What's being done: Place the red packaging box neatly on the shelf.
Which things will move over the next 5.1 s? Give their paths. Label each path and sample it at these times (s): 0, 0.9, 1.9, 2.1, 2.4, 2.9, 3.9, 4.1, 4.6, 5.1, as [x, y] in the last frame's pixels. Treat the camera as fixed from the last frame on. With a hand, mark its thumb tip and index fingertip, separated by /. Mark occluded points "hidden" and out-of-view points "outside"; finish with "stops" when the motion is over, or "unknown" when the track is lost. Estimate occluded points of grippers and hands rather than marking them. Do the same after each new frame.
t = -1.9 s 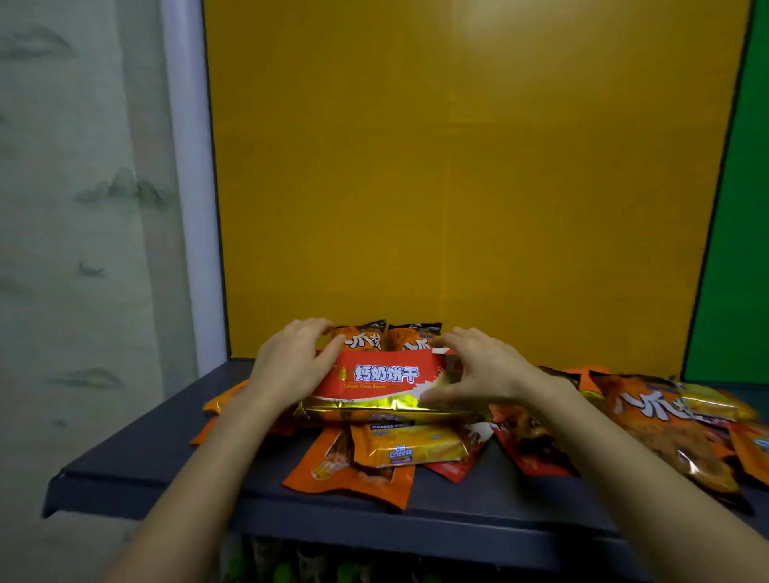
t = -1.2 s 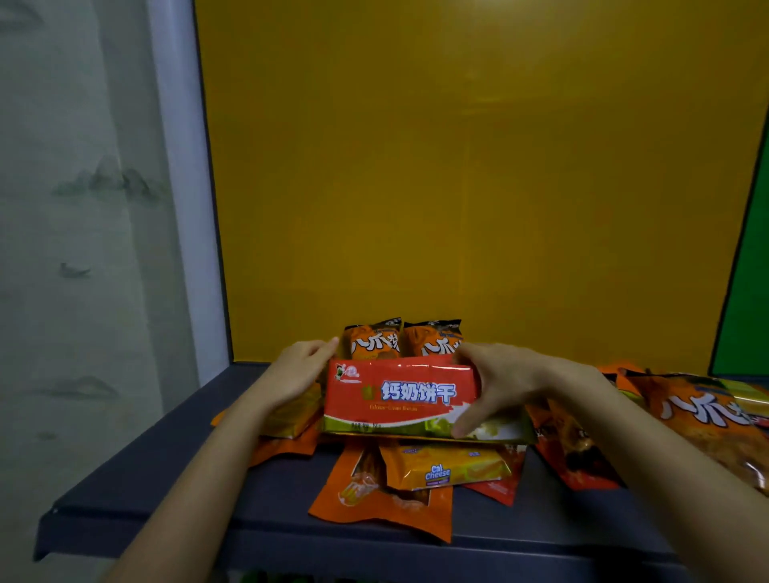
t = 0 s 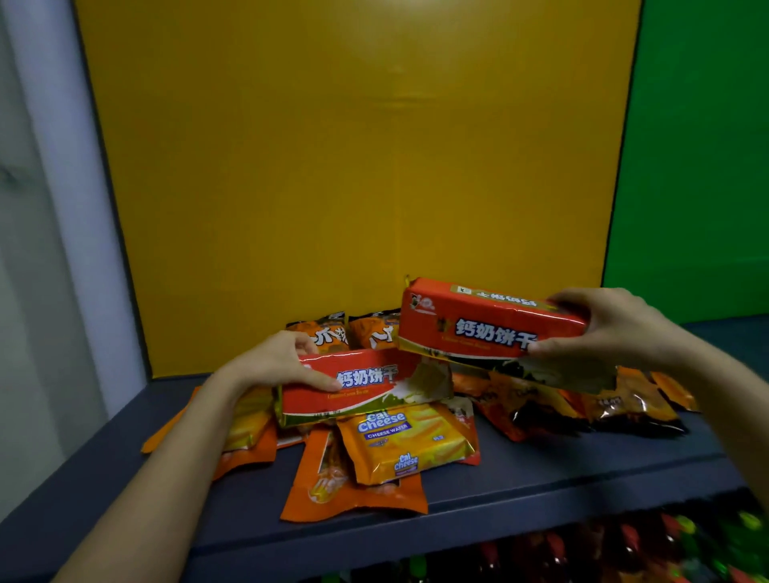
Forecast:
red biscuit box: [505, 337] outside outside outside outside outside outside outside outside outside
red biscuit box: [364, 385] [768, 332] outside outside outside outside outside outside outside outside
left hand: [345, 391]/[318, 362] [741, 324]/[666, 298] outside outside outside outside outside outside outside outside
right hand: [533, 355]/[533, 301] outside outside outside outside outside outside outside outside outside

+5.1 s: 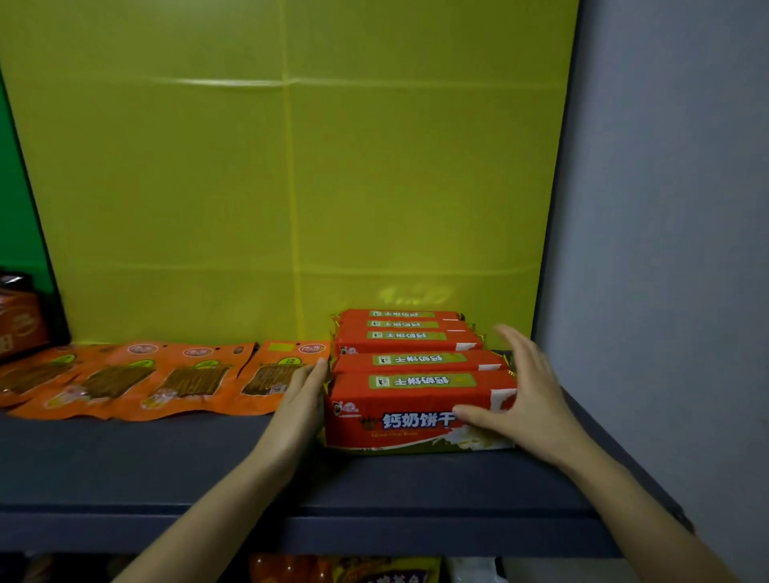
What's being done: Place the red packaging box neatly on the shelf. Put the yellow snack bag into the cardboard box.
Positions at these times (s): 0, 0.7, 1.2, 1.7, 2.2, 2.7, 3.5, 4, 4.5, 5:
red biscuit box: [421, 414] [412, 397] [391, 399] stops
red biscuit box: [417, 363] [410, 352] [390, 365] stops
left hand: [329, 355]/[335, 361] [322, 342]/[352, 350] [277, 358]/[273, 375] outside unknown
right hand: [447, 405]/[486, 324] [484, 356]/[473, 357] [412, 341]/[409, 329] outside outside outside outside outside outside outside

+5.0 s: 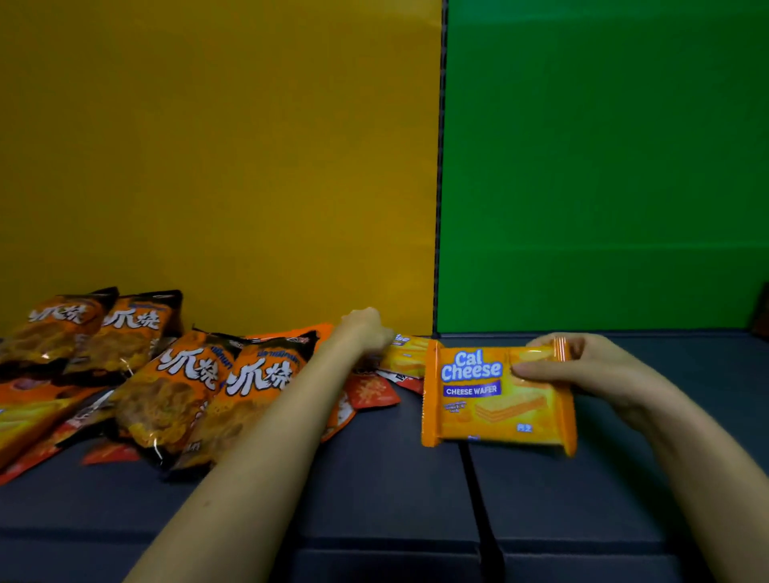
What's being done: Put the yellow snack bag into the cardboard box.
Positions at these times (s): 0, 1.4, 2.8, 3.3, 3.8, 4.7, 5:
yellow cheese wafer pack: [499, 394] [743, 425] outside outside outside outside outside
yellow cheese wafer pack: [406, 355] [555, 308] outside outside outside outside outside
left hand: [392, 328]/[371, 330] [547, 296]/[543, 296] outside outside outside outside outside
right hand: [514, 375]/[515, 362] outside outside outside outside outside outside

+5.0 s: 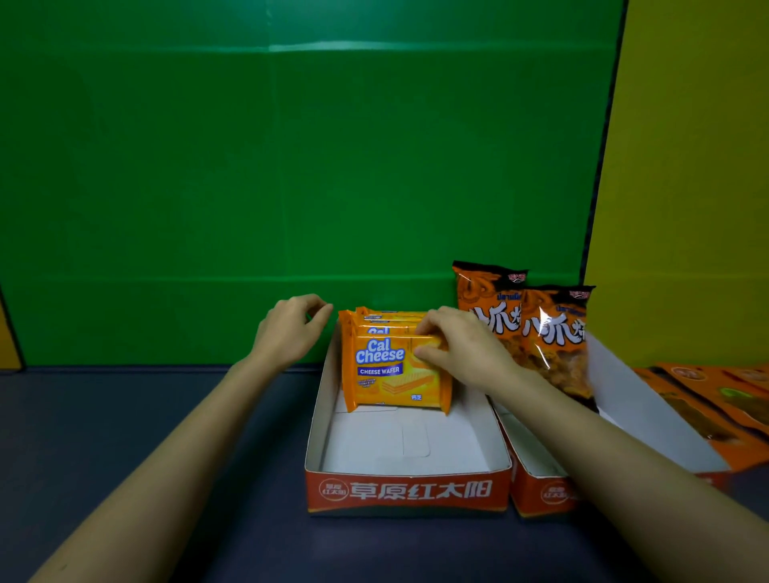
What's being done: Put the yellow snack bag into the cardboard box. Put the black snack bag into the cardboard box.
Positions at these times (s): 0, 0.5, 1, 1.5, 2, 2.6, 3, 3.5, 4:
left hand: [328, 303]/[326, 312] [278, 343]/[275, 341] outside unknown
right hand: [413, 344]/[416, 327] [375, 334]/[374, 312] outside outside outside outside outside outside outside

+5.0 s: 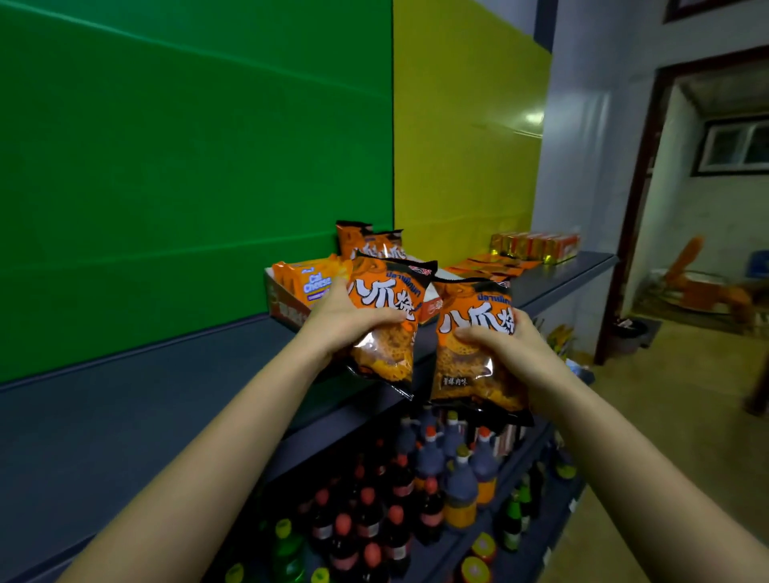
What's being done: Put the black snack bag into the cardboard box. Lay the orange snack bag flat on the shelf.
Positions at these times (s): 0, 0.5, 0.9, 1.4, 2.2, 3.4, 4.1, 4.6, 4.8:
black and orange snack bag: [478, 349] [489, 258] [459, 229] [437, 221] [420, 246] [411, 258] stops
black and orange snack bag: [387, 320] [423, 252] [404, 241] [389, 236] [384, 260] stops
left hand: [410, 312]/[373, 282] [436, 248]/[412, 236] [416, 240]/[383, 227] [395, 229]/[362, 224] [386, 256]/[360, 248] [372, 254]/[361, 254] [293, 336]/[263, 339] unknown
right hand: [451, 327]/[477, 309] [471, 251]/[484, 241] [439, 226]/[446, 217] [418, 219]/[423, 209] [408, 248]/[404, 234] [412, 238]/[410, 200] [338, 270]/[312, 247] outside outside

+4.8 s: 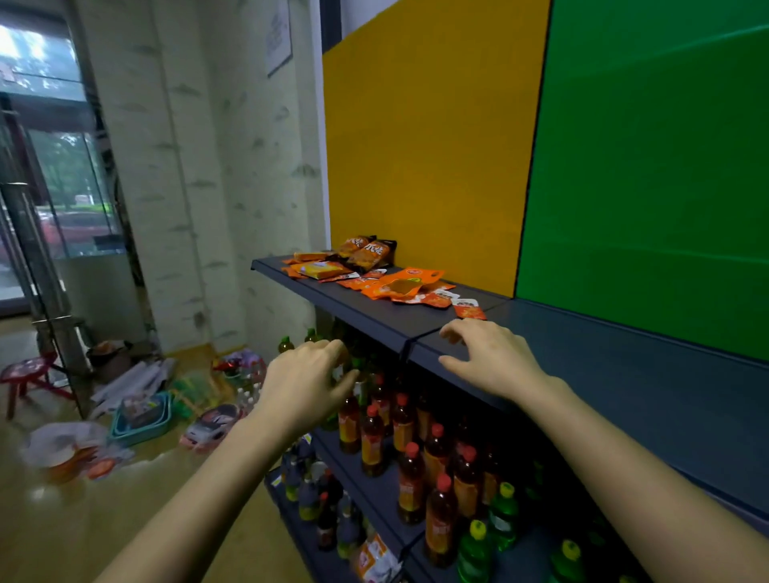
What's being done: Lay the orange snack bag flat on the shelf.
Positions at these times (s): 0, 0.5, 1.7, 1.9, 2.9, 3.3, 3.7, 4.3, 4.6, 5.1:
flat orange snack bag: [408, 284] [408, 284] [397, 281] [405, 265] [432, 267] [438, 271] [521, 316] hidden hidden hidden
flat orange snack bag: hidden [381, 289] [381, 289] [388, 289] [400, 290] [393, 264] [465, 283] outside hidden hidden
left hand: [363, 358]/[348, 348] [350, 302]/[344, 295] [371, 264]/[369, 265] [375, 266]/[373, 266] [388, 277]/[391, 274] [384, 251]/[387, 246] [450, 263]/[456, 259] outside unknown
right hand: [437, 350]/[437, 323] [406, 290]/[413, 282] [395, 280]/[406, 281] [402, 263]/[414, 265] [435, 269]/[435, 267] [439, 270]/[444, 271] [523, 315]/[535, 318] unknown

